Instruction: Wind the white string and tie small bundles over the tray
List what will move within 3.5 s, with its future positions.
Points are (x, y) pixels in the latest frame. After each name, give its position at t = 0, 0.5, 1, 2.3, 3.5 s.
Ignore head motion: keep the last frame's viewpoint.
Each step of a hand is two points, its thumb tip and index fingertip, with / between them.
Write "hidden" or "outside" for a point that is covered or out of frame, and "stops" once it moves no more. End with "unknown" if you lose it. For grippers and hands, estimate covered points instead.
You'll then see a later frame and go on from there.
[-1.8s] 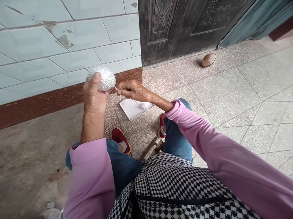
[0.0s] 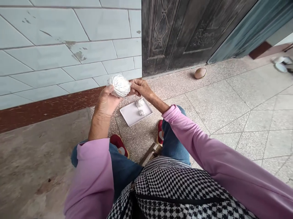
large ball of white string: (119, 86) (110, 83) (103, 84) (116, 94) (128, 89)
left hand: (116, 84)/(120, 81) (100, 77)/(106, 80) (105, 83)/(98, 80) (120, 94)/(113, 89) (129, 90)/(126, 85)
right hand: (118, 79)/(131, 87) (118, 87)/(123, 90) (122, 98)/(121, 95) (110, 79)/(121, 86) (122, 75)/(133, 82)

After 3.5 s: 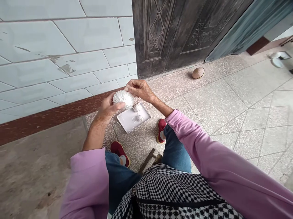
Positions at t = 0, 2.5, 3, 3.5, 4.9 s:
large ball of white string: (124, 100) (120, 92) (110, 93) hidden (120, 95)
left hand: (125, 102)/(122, 95) (111, 89)/(120, 88) (116, 93)/(105, 88) unknown
right hand: (117, 86)/(130, 91) (123, 90)/(129, 94) (116, 106)/(121, 109) (112, 90)/(127, 95) (119, 82)/(130, 87)

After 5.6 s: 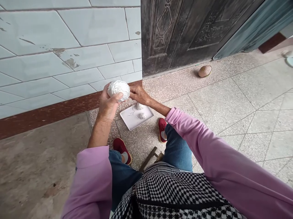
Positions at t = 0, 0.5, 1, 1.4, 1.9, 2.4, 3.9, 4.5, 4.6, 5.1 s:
large ball of white string: (119, 91) (118, 88) (119, 89) (119, 90) (119, 89) (124, 94) (106, 90) (119, 98) (117, 94) (115, 91)
left hand: (122, 93)/(115, 84) (122, 95)/(113, 78) (115, 89)/(117, 89) (118, 90)/(115, 87) (122, 91)/(116, 83) (126, 94)/(121, 90) (104, 88)/(101, 90) (113, 93)/(115, 93) (110, 90)/(113, 88) (121, 93)/(107, 88)
right hand: (123, 94)/(130, 97) (117, 97)/(123, 96) (119, 97)/(120, 90) (121, 99)/(122, 93) (117, 92)/(121, 91) (119, 93)/(126, 96) (121, 96)/(127, 101) (134, 82)/(141, 81) (131, 89)/(135, 88) (121, 107)/(123, 110)

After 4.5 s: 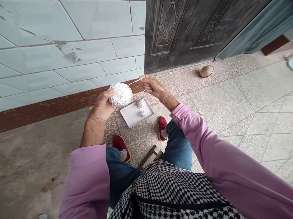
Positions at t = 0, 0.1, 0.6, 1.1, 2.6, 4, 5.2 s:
large ball of white string: (120, 94) (118, 90) (116, 88) (119, 94) (124, 91) (120, 89) (130, 101)
left hand: (115, 89)/(116, 90) (111, 85)/(115, 84) (122, 90)/(108, 84) (123, 95)/(118, 90) (128, 93)/(120, 84) (118, 86)/(115, 86) (130, 101)/(131, 97)
right hand: (135, 79)/(143, 79) (132, 86)/(136, 85) (121, 104)/(123, 107) (124, 91)/(130, 95) (134, 96)/(134, 97) (130, 94)/(129, 99) (122, 86)/(138, 89)

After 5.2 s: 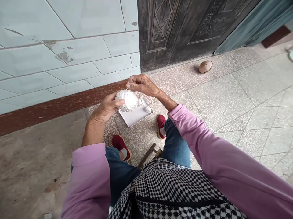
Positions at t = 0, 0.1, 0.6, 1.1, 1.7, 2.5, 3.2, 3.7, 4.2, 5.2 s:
large ball of white string: (127, 100) (125, 98) (103, 85) (110, 90) (121, 93) (108, 88) (126, 96) (109, 85) (112, 89) (104, 87)
left hand: (126, 100)/(127, 96) (122, 98)/(125, 93) (101, 86)/(100, 83) (116, 89)/(108, 85) (119, 95)/(118, 88) (115, 86)/(103, 83) (125, 97)/(125, 89) (109, 87)/(105, 84) (120, 90)/(109, 84) (108, 87)/(96, 81)
right hand: (118, 85)/(134, 87) (117, 82)/(132, 86) (122, 93)/(126, 96) (116, 92)/(123, 97) (117, 80)/(127, 89) (118, 100)/(124, 104) (118, 80)/(129, 85) (121, 97)/(126, 100) (116, 90)/(123, 94) (119, 100)/(121, 104)

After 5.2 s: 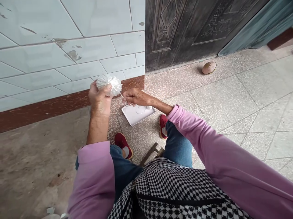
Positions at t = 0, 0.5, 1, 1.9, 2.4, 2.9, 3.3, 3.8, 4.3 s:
large ball of white string: (109, 85) (116, 89) (129, 94) (90, 91) (61, 89) (111, 84) (110, 87) (126, 95) (127, 93)
left hand: (114, 85)/(102, 80) (123, 91)/(111, 82) (131, 96)/(127, 86) unknown
right hand: (123, 99)/(125, 103) (120, 90)/(128, 95) (126, 80)/(131, 86) (141, 70)/(148, 77) (153, 81)/(149, 83) (118, 90)/(122, 95) (119, 99)/(124, 103) (119, 77)/(132, 84) (120, 79)/(130, 87)

